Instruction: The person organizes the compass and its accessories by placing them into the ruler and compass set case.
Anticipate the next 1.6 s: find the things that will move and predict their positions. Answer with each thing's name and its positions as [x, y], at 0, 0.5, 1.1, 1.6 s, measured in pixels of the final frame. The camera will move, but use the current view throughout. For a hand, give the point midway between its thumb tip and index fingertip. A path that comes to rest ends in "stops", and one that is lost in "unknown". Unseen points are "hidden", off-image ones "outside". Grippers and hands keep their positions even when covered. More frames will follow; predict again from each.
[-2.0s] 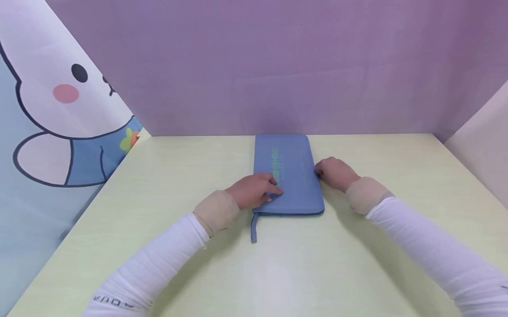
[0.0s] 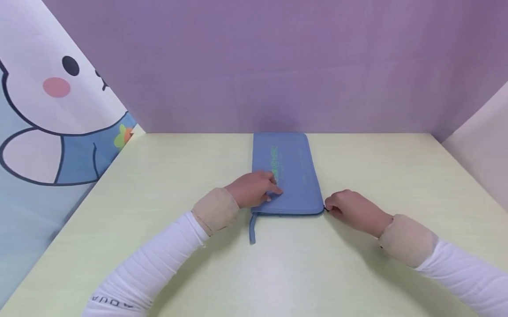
right hand: [336, 212] [333, 218] [328, 222] unknown

